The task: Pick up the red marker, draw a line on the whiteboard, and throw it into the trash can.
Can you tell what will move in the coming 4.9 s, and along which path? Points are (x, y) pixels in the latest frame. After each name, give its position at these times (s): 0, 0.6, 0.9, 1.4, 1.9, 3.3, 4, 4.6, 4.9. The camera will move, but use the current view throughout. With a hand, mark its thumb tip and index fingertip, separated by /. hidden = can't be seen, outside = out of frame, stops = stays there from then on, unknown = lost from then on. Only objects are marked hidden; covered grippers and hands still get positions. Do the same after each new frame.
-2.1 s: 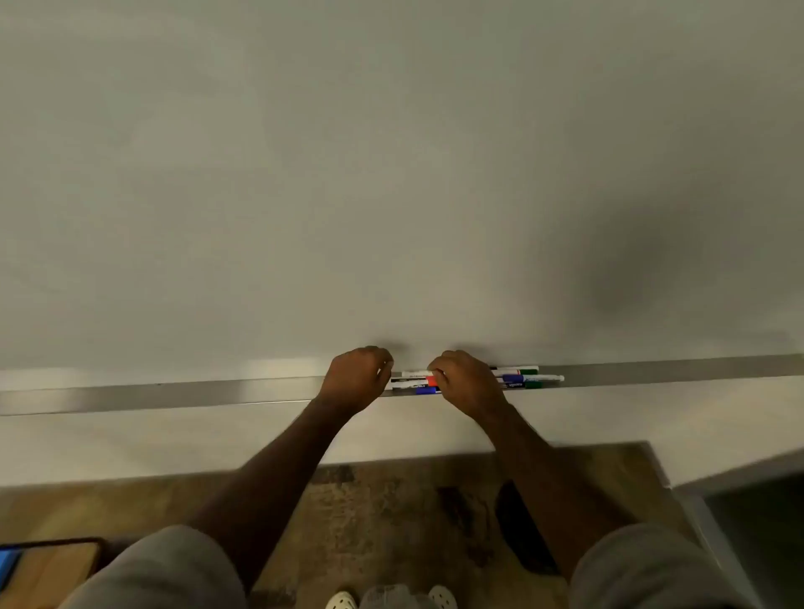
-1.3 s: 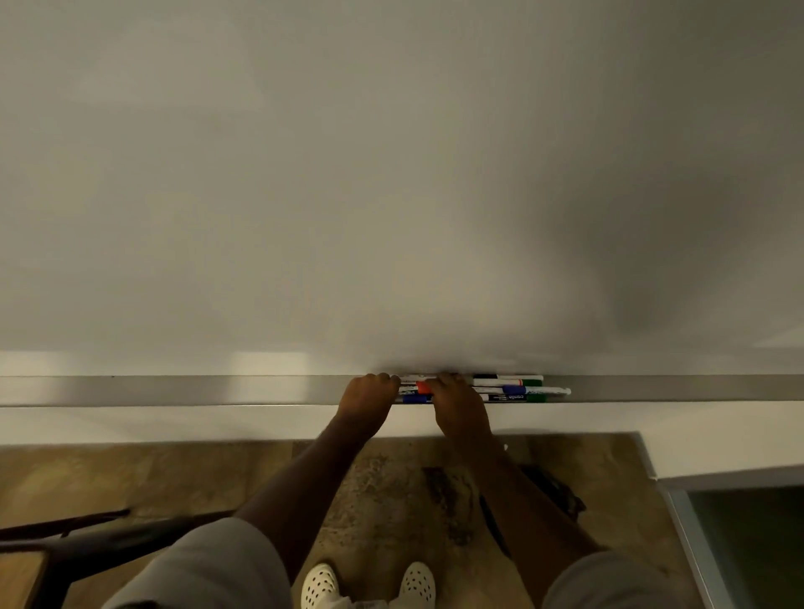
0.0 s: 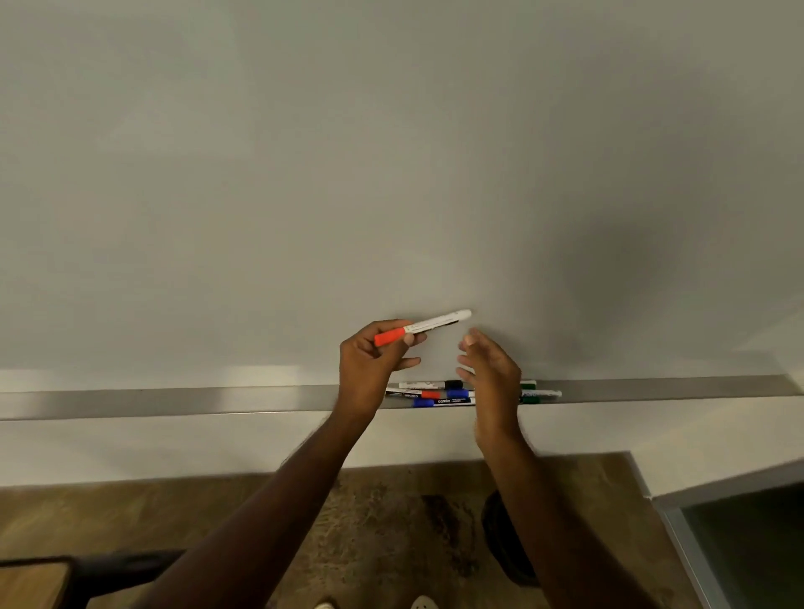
red whiteboard marker: (423, 326) (429, 269) (464, 215) (543, 164) (561, 118) hidden hidden hidden hidden
red marker cap: (389, 337) (375, 255) (396, 206) (484, 156) (421, 71) hidden hidden hidden hidden
left hand: (408, 336)/(410, 324) (383, 255)/(398, 225) (409, 206)/(431, 169) (491, 149)/(497, 119) (441, 55)/(468, 38) unknown
right hand: (469, 338)/(469, 333) (464, 267)/(440, 262) (488, 206)/(457, 200) (557, 155)/(516, 160) (579, 103)/(547, 90) unknown

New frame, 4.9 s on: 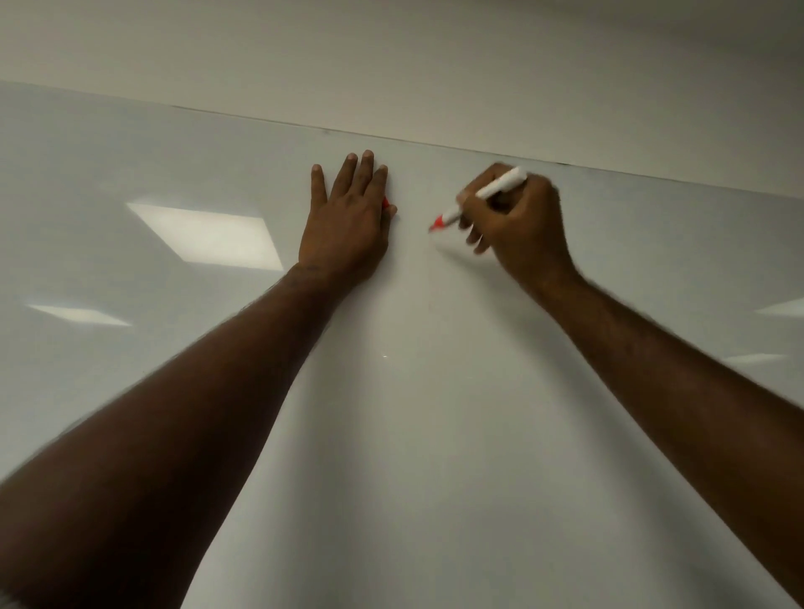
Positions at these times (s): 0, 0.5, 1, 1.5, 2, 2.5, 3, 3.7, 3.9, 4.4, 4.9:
red whiteboard marker: (477, 198) (493, 189) (501, 166) (516, 242) (574, 346) (515, 493) (490, 505) (508, 527) (550, 540) outside outside
red marker cap: (387, 206) (387, 207) (386, 205) (386, 204) (341, 302) (386, 496) (396, 513) (447, 556) (484, 585) outside outside
left hand: (387, 202)/(378, 163) (388, 203)/(379, 163) (387, 204)/(378, 163) (392, 201)/(380, 164) (349, 297)/(385, 288) (370, 477)/(423, 434) (371, 491)/(431, 440) (424, 537)/(488, 517) (486, 567)/(510, 534) outside outside
right hand: (466, 198)/(465, 212) (481, 188)/(479, 202) (484, 167)/(482, 165) (508, 240)/(499, 244) (599, 346)/(578, 341) (544, 520)/(529, 503) (524, 545)/(509, 525) (552, 561)/(504, 561) (607, 561)/(576, 573) outside outside

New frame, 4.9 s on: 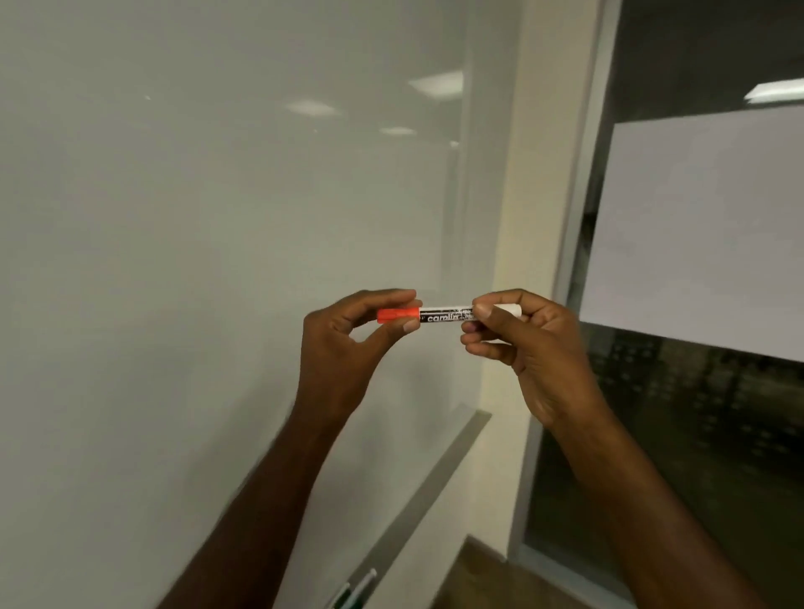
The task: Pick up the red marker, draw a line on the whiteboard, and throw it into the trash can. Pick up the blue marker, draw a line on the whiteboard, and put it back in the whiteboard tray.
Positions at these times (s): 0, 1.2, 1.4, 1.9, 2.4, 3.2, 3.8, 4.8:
red whiteboard marker: (448, 314) (480, 608) outside outside outside stops
red marker cap: (397, 314) (469, 579) (464, 599) outside hidden hidden hidden hidden
left hand: (414, 321)/(410, 295) (475, 589)/(474, 582) (471, 600)/(472, 599) outside outside/(436, 579) (451, 526)/(421, 493) (314, 604)/(306, 582) outside
right hand: (481, 307)/(472, 301) (520, 580)/(514, 579) (513, 607)/(507, 605) outside outside/(506, 586) (465, 516)/(475, 488) (375, 553)/(377, 521) outside

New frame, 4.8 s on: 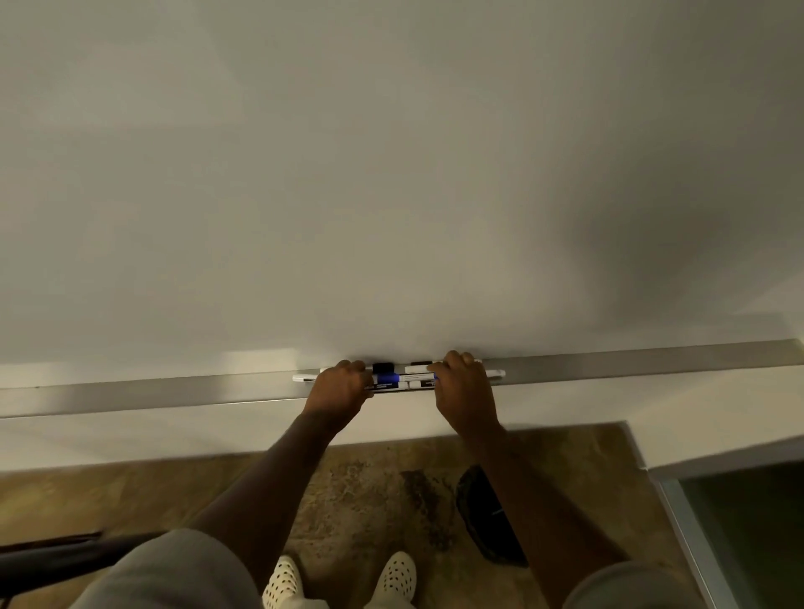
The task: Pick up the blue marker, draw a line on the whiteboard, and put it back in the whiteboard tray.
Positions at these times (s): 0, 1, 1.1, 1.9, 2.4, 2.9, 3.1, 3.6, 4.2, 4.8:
blue whiteboard marker: hidden (368, 354) (359, 338) hidden hidden hidden hidden hidden hidden hidden
blue marker cap: hidden (331, 356) (321, 340) hidden hidden hidden hidden hidden hidden hidden
left hand: (369, 396)/(366, 388) (350, 361)/(350, 345) (344, 349)/(340, 322) unknown
right hand: (443, 382)/(437, 372) (392, 350)/(386, 344) (392, 332)/(386, 325) unknown

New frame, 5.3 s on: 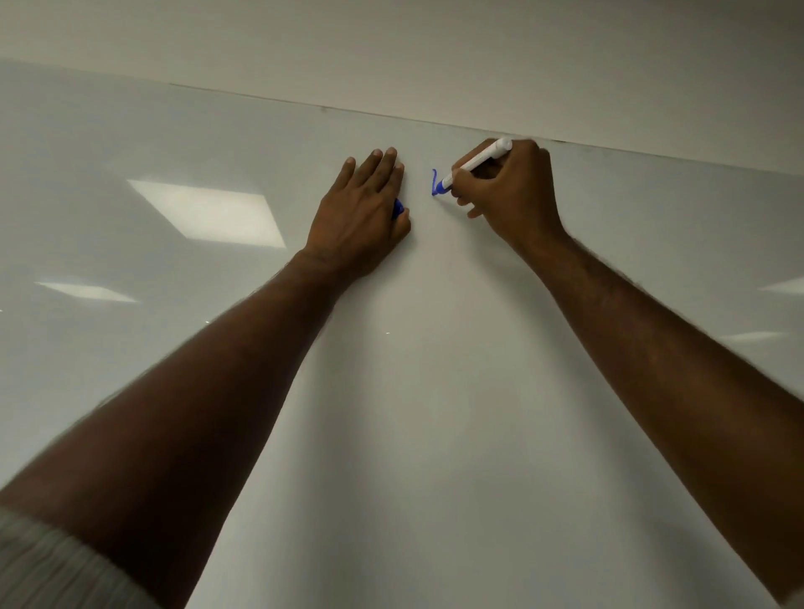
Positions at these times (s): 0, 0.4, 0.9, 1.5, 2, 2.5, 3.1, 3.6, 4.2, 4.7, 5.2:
blue whiteboard marker: (474, 164) (484, 288) (491, 148) (502, 290) (526, 336) (476, 413) (455, 415) (360, 448) (178, 578) outside outside
blue marker cap: (398, 207) (396, 206) (395, 208) (393, 210) (317, 310) (338, 401) (372, 400) (301, 436) (69, 597) outside outside
left hand: (405, 208)/(395, 158) (403, 208)/(393, 158) (405, 208)/(395, 158) (405, 206)/(393, 163) (303, 291)/(333, 266) (311, 386)/(367, 332) (346, 378)/(417, 339) (292, 406)/(385, 415) (75, 592)/(82, 532) outside outside
right hand: (457, 175)/(458, 180) (464, 297)/(462, 299) (471, 155)/(471, 156) (481, 298)/(479, 297) (522, 329)/(510, 322) (476, 407)/(457, 395) (452, 425)/(445, 401) (401, 427)/(370, 477) (190, 602)/(184, 577) outside outside

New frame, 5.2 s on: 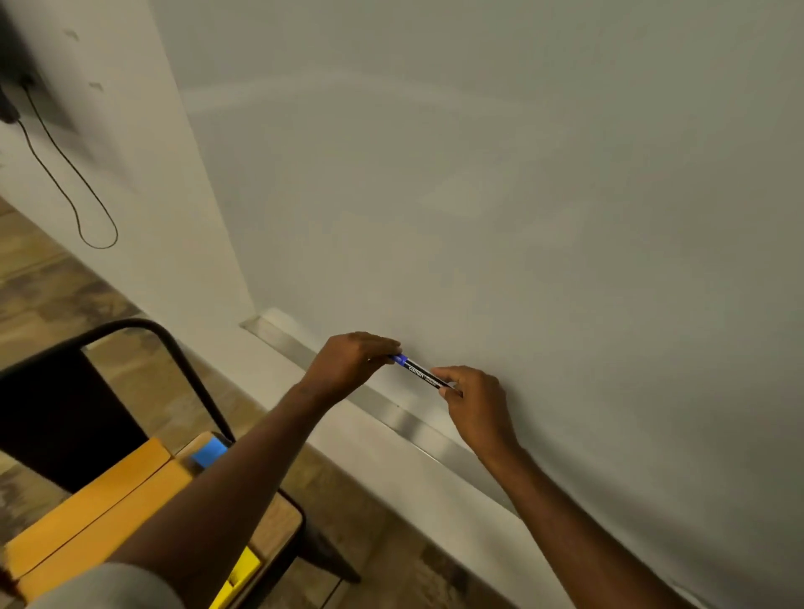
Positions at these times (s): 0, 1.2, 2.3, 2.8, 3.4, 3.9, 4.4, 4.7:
blue whiteboard marker: (422, 373) (393, 426) stops
blue marker cap: (400, 359) hidden (382, 414) stops
left hand: (392, 361)/(398, 350) (378, 407)/(377, 410) (486, 472)/(480, 458) (653, 586)/(659, 573) outside outside outside outside
right hand: (446, 390)/(435, 372) (409, 432)/(408, 424) (503, 496)/(512, 471) outside outside outside outside outside

